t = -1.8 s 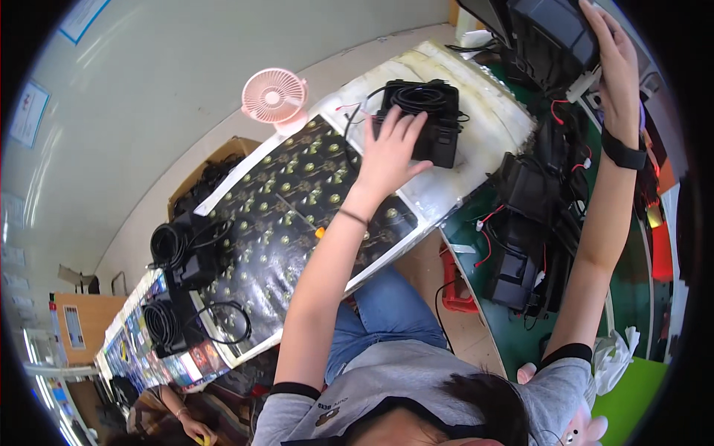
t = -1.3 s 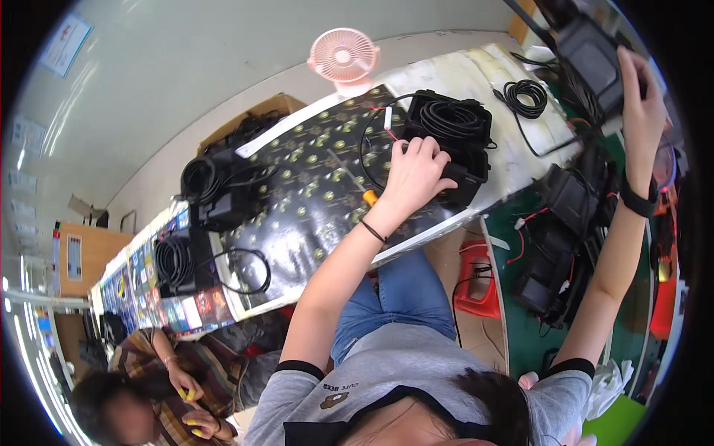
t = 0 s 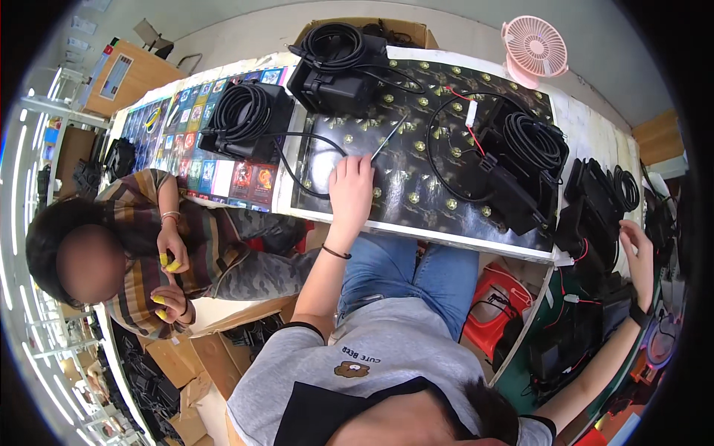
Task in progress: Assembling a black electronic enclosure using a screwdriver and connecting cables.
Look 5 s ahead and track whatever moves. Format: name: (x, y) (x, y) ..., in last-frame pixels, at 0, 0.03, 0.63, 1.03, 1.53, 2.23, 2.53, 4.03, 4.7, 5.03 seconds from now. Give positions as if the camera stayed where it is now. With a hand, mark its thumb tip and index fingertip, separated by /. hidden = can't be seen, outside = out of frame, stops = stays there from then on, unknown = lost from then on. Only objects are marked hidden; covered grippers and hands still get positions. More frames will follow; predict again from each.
yellow-handled screwdriver: (374, 155) (374, 156) (490, 257) (502, 249) (490, 258) (506, 251) (525, 250) (472, 207) (528, 264) (518, 271)
black hinged enclosure: (515, 173) (515, 173) (515, 173) (515, 173) (515, 173) (515, 173) (515, 173) (515, 173) (517, 173) (498, 184)
black hinged enclosure: (591, 217) (589, 216) (569, 236) stops
black hinged enclosure: (662, 231) (662, 231) (662, 231) (660, 232) (659, 227) (643, 231) (637, 239) hidden hidden hidden
coiled black cable: (533, 142) (533, 142) (533, 142) (533, 142) (533, 142) (533, 142) (533, 142) (533, 142) (530, 136) (514, 158)
left hand: (369, 170)/(367, 151) (368, 171)/(366, 154) (491, 253)/(502, 248) (513, 265)/(504, 258) (509, 266)/(496, 264) (518, 262)/(529, 254) (523, 261)/(533, 255) (502, 221)/(479, 229) (508, 205)/(521, 172) (468, 221)/(487, 205)
right hand: (623, 234)/(623, 223) (625, 234)/(624, 222) (633, 244)/(635, 237) (648, 250)/(653, 247) (656, 242)/(660, 238) (649, 254)/(656, 262) (647, 268)/(650, 269) (575, 193)/(581, 164) (538, 254)/(528, 250) (508, 256)/(520, 247)

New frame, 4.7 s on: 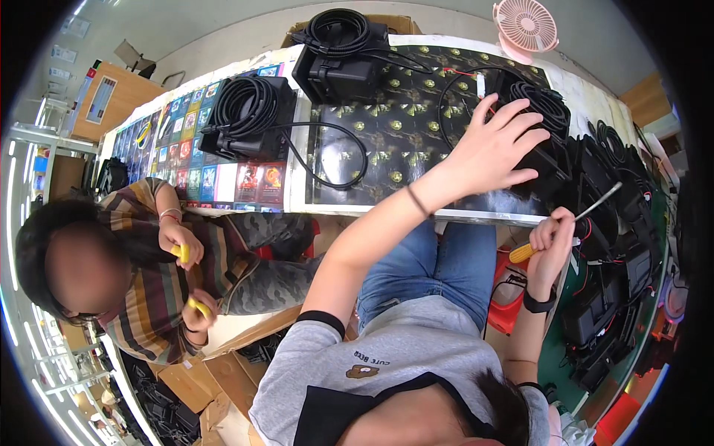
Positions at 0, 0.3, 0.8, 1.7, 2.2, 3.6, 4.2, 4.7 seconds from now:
yellow-handled screwdriver: (554, 232) (543, 243) (528, 232) (525, 247) (515, 250) (513, 240) (522, 156) (526, 160)
black hinged enclosure: (530, 145) (511, 158) (483, 173) (478, 170) (470, 171) (447, 168) (443, 171) (440, 174)
coiled black cable: (539, 106) (527, 130) (486, 137) (358, 150) (373, 160) stops
left hand: (531, 174)/(539, 139) (491, 196)/(509, 178) (487, 205)/(499, 172) (378, 198)/(378, 172) (417, 263)/(425, 225) (432, 233)/(433, 186) (433, 236)/(437, 200) (452, 241)/(487, 225)
right hand: (564, 219)/(554, 217) (533, 227)/(543, 217) (523, 220)/(536, 197) (520, 242)/(525, 227) (500, 246)/(511, 231) (507, 227)/(502, 218) (498, 139)/(504, 120) (499, 145)/(507, 119)

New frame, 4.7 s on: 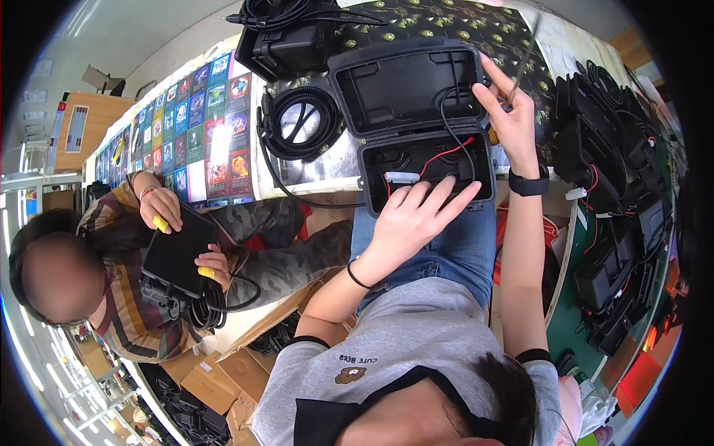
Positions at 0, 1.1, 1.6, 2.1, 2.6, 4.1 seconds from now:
yellow-handled screwdriver: (509, 100) (547, 89) (555, 173) (545, 139) (542, 124) (516, 133)
black hinged enclosure: (415, 132) (430, 112) (424, 137) (428, 117) (430, 110) (429, 98)
left hand: (437, 204)/(474, 180) (420, 171)/(354, 138) (417, 188)/(335, 160) (420, 155)/(360, 127) (421, 147)/(365, 121) (425, 119)/(372, 94)
right hand: (473, 88)/(479, 57) (514, 78)/(504, 54) (515, 141)/(508, 129) (505, 107)/(498, 100) (502, 100)/(493, 92) (497, 127)/(491, 104)

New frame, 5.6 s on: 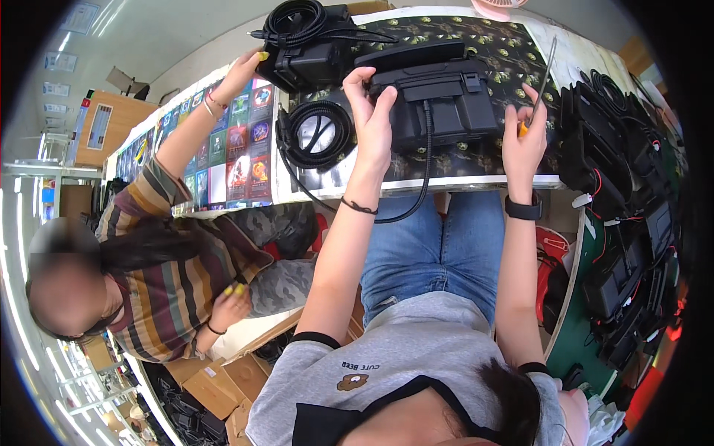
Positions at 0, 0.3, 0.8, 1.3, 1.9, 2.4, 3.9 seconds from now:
yellow-handled screwdriver: (532, 115) (528, 144) (482, 187) (486, 186) (474, 190) (475, 193) (510, 196)
black hinged enclosure: (430, 98) (427, 98) (430, 96) (427, 91) (428, 92) (425, 90) (411, 89)
left hand: (398, 91)/(373, 65) (397, 94)/(373, 68) (397, 97)/(371, 71) (413, 104)/(366, 66) (415, 114)/(387, 75) (415, 113)/(387, 81) (395, 101)/(421, 92)
right hand: (508, 108)/(521, 88) (509, 165)/(529, 137) (488, 213)/(489, 189) (493, 216)/(483, 187) (482, 212)/(481, 183) (490, 207)/(475, 179) (503, 220)/(514, 185)

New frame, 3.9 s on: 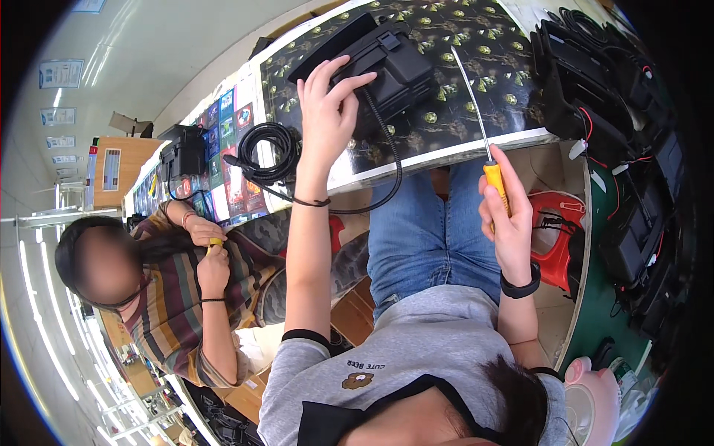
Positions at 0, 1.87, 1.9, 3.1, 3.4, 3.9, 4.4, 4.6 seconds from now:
yellow-handled screwdriver: (490, 158) (480, 72) (479, 73) (485, 88) (637, 133) (540, 84) (544, 44) (542, 58)
black hinged enclosure: (370, 76) (320, 92) (320, 92) (273, 100) (238, 113) stops
black hinged enclosure: (571, 84) (571, 84) (571, 84) (571, 84) (571, 84) (503, 62) (385, 95) (385, 107)
coiled black cable: (268, 153) (261, 157) (262, 161) (235, 77) (203, 105) stops
coiled black cable: hidden hidden hidden (586, 18) (586, 18) (586, 18) (586, 30) (563, 42)
left hand: (348, 91)/(370, 75) (293, 163)/(274, 156) (296, 170)/(277, 162) (285, 88)/(278, 71) (247, 97)/(238, 82) (513, 140)/(528, 91) (379, 156)/(385, 125) (369, 173)/(373, 142)
right hand: (486, 186)/(492, 146) (462, 86)/(470, 67) (462, 86)/(470, 68) (475, 112)/(485, 87) (618, 139)/(634, 125) (535, 103)/(546, 83) (534, 58)/(546, 48) (534, 63)/(547, 55)

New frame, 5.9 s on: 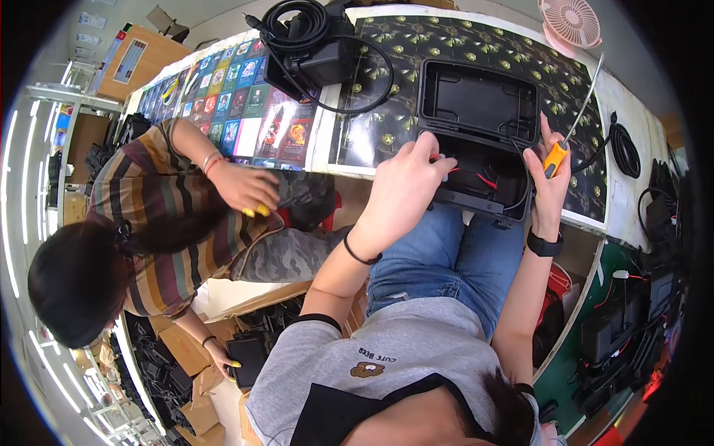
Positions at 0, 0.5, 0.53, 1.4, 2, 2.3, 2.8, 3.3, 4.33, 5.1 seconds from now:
yellow-handled screwdriver: (563, 142) (567, 152) (567, 152) (564, 157) (565, 154) (565, 163) (586, 162) (592, 125) (577, 132) (565, 128)
left hand: (435, 172)/(452, 158) (469, 189)/(458, 164) (471, 193)/(457, 164) (472, 239)/(485, 197) (492, 233)/(524, 219) (489, 223)/(505, 213) (488, 222)/(500, 200) (495, 207)/(504, 189) (452, 168)/(413, 135) (453, 145)/(436, 111)
right hand: (527, 150)/(546, 137) (526, 159)/(547, 150) (526, 160)/(548, 150) (525, 164)/(544, 156) (527, 163)/(545, 154) (526, 167)/(547, 157) (543, 161)/(566, 154) (573, 123)/(576, 115) (543, 136)/(559, 132) (535, 136)/(550, 131)

